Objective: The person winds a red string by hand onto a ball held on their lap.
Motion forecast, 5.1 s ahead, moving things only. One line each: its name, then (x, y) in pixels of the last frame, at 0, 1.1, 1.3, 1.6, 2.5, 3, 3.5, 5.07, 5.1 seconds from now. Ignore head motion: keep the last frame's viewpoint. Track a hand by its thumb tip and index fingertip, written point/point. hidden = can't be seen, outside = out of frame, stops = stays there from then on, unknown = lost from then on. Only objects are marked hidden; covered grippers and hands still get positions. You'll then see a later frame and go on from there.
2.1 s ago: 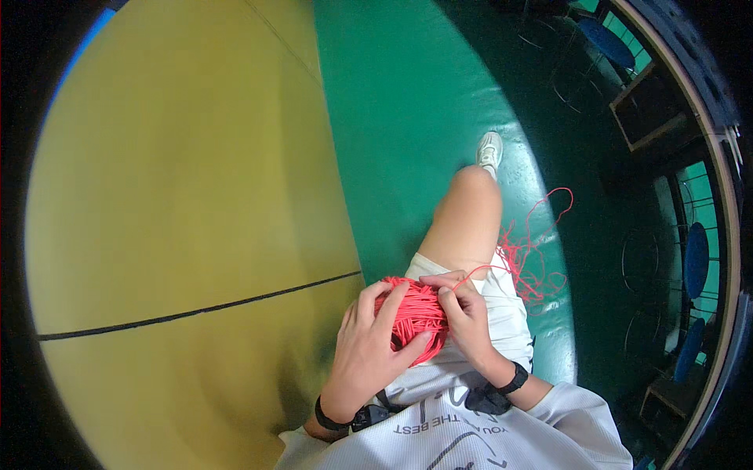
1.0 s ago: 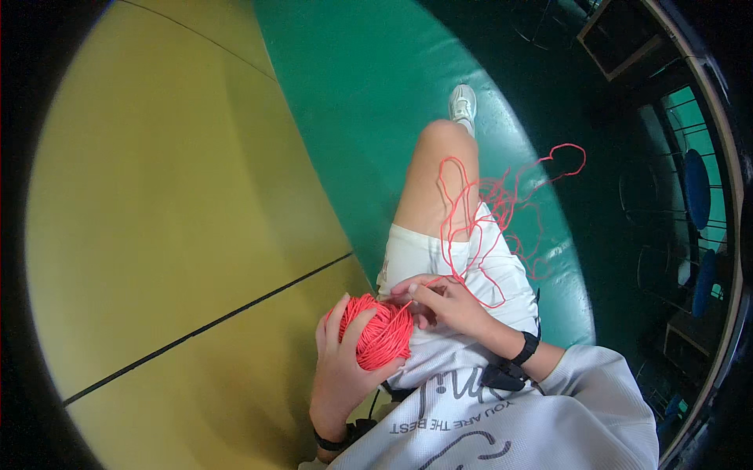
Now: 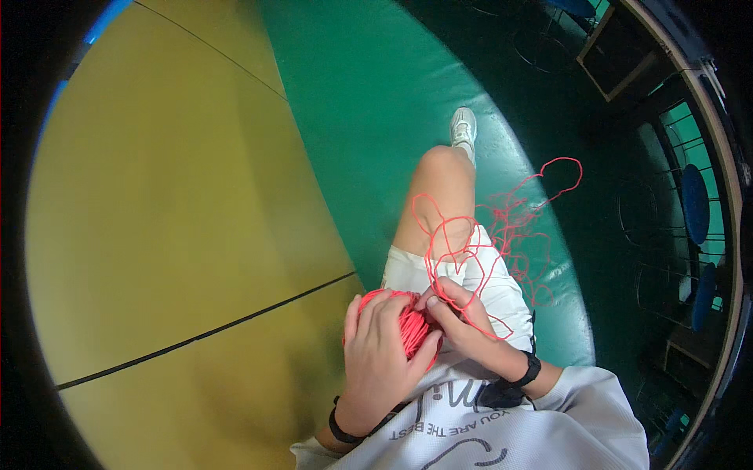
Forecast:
ball of red string: (394, 325) (384, 324) (386, 325) (389, 326) (374, 317) (373, 318) (376, 331) (416, 335) (417, 334)
left hand: (432, 341)/(410, 305) (379, 301)/(386, 285) (385, 306)/(388, 287) (394, 308)/(391, 286) (368, 287)/(372, 276) (361, 290)/(366, 279) (361, 320)/(362, 301) (404, 346)/(390, 302) (409, 343)/(403, 298)
right hand: (429, 301)/(419, 305) (653, 216)/(642, 200) (532, 244)/(531, 221) (449, 298)/(448, 273) (546, 284)/(547, 281) (572, 265)/(574, 257) (421, 304)/(423, 304) (424, 353)/(432, 329) (422, 349)/(428, 324)

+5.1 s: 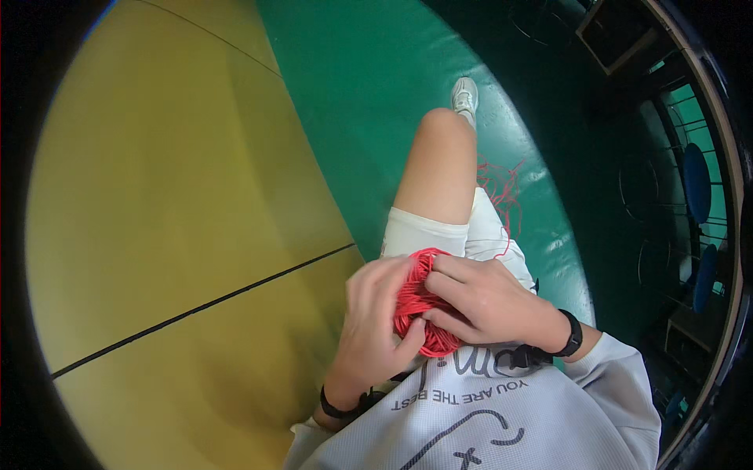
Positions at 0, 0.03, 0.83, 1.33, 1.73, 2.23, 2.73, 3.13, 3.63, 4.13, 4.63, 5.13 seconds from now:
ball of red string: (424, 303) (425, 302) (383, 302) (381, 297) (387, 299) (407, 277) (397, 273) (380, 267) (433, 298) (438, 287) (431, 304) (430, 300)
left hand: (411, 316)/(394, 268) (415, 312)/(408, 263) (348, 310)/(343, 274) (400, 306)/(383, 268) (385, 312)/(368, 273) (405, 314)/(375, 248) (410, 282)/(403, 248) (361, 259)/(355, 237) (419, 320)/(409, 275) (415, 281)/(411, 255) (412, 316)/(385, 264) (426, 300)/(429, 269)
right hand: (433, 322)/(440, 296) (430, 317)/(437, 290) (433, 314)/(413, 271) (421, 301)/(409, 267) (435, 298)/(432, 262) (443, 291)/(457, 266) (424, 289)/(431, 252) (414, 292)/(423, 262) (422, 323)/(436, 295) (465, 305)/(482, 271) (449, 318)/(460, 299) (500, 285)/(507, 270)

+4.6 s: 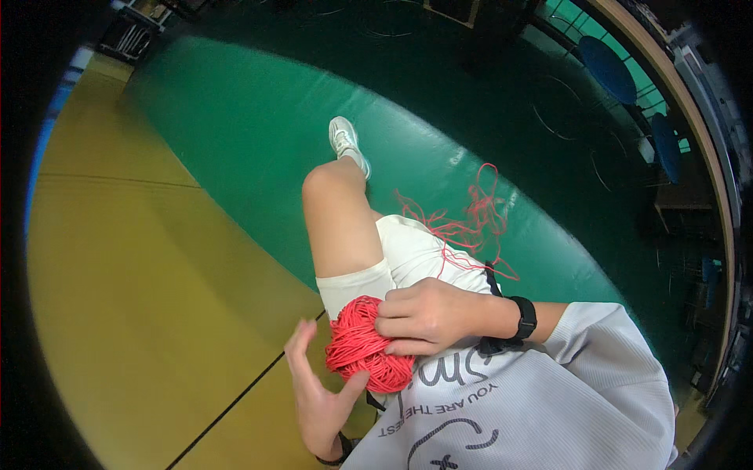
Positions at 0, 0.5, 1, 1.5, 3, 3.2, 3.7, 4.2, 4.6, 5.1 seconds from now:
ball of red string: (368, 344) (366, 341) (362, 344) (347, 338) (370, 337) (370, 339) (346, 336) (358, 341) (365, 337) (351, 339)
left hand: (356, 361)/(316, 329) (362, 343)/(354, 316) (346, 344)/(336, 321) (313, 330)/(314, 311) (347, 328)/(345, 306) (348, 329)/(345, 308) (310, 319)/(313, 302) (330, 329)/(329, 307) (330, 331)/(325, 313) (307, 361)/(303, 337)
right hand: (391, 348)/(391, 329) (443, 289)/(443, 272) (532, 203)/(527, 186) (595, 192)/(597, 204) (508, 258)/(506, 263) (561, 185)/(558, 187) (642, 142)/(642, 143) (524, 190)/(517, 181) (423, 287)/(425, 293) (380, 314)/(393, 306)

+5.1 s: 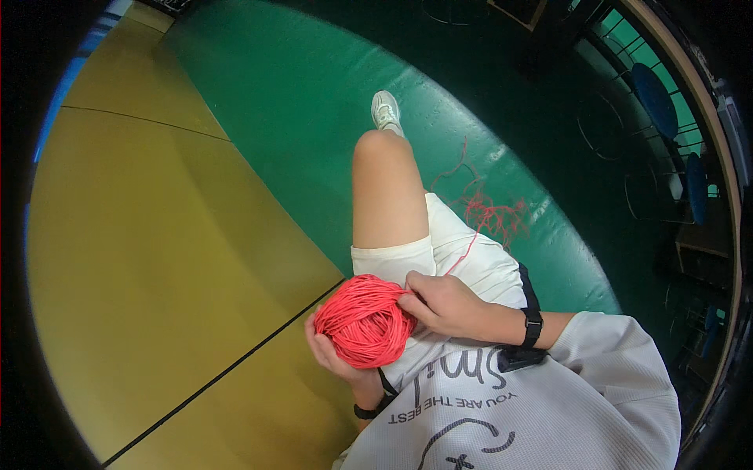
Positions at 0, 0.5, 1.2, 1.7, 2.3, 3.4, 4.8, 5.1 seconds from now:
ball of red string: (365, 321) (351, 303) (396, 331) (394, 325) (381, 338) (383, 326) (361, 323) (403, 330)
left hand: (316, 336)/(315, 310) (323, 331)/(325, 288) (411, 311)/(387, 269) (394, 299)/(387, 276) (369, 315)/(375, 295) (383, 309)/(382, 290) (311, 327)/(320, 318) (364, 346)/(333, 317)
right hand: (400, 301)/(414, 294) (381, 293)/(380, 262) (395, 321)/(392, 285) unknown

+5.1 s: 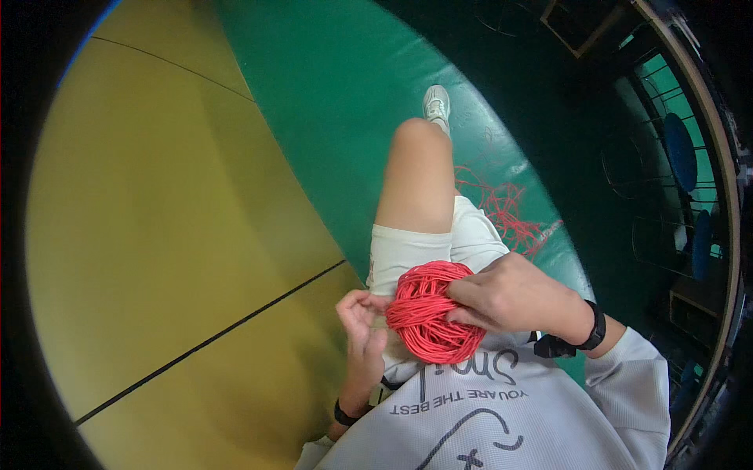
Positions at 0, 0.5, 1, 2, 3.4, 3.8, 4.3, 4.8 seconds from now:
ball of red string: (435, 311) (429, 303) (405, 307) (449, 317) (401, 326) (408, 328) (421, 338) (425, 341)
left hand: (390, 322)/(363, 289) (409, 301)/(410, 282) (349, 307)/(361, 285) (443, 309)/(433, 275) (381, 318)/(381, 294) (365, 330)/(372, 301) (416, 334)/(411, 295) (417, 340)/(413, 311)
right hand: (450, 320)/(467, 298) (468, 304)/(473, 268) (449, 317)/(451, 284) (444, 288)/(445, 278) (433, 328)/(444, 296) (428, 328)/(439, 301) (423, 335)/(430, 302) (476, 279)/(476, 252)

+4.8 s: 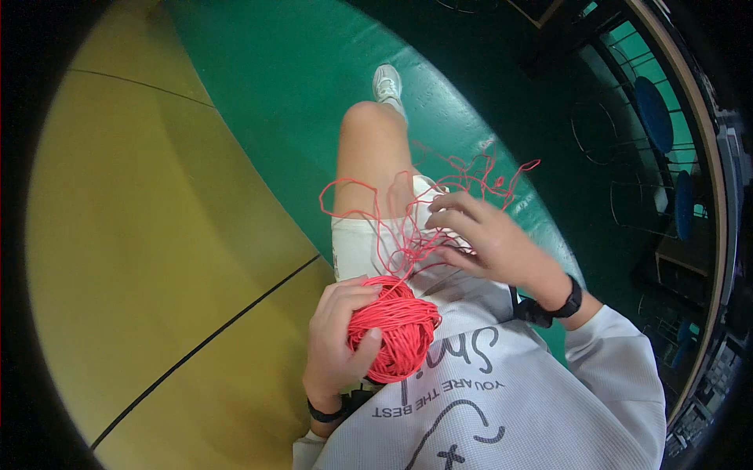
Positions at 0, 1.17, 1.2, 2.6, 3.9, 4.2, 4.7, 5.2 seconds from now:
left hand: (382, 329)/(372, 297) (411, 316)/(417, 280) (409, 317)/(417, 281) (382, 306)/(389, 281) (387, 310)/(392, 286) stops
right hand: (439, 255)/(433, 224) (473, 153)/(470, 168) (482, 131)/(480, 147) (496, 215)/(494, 227) (445, 256)/(447, 198) (451, 254)/(450, 233) (462, 257)/(450, 251) (461, 216)/(450, 204)

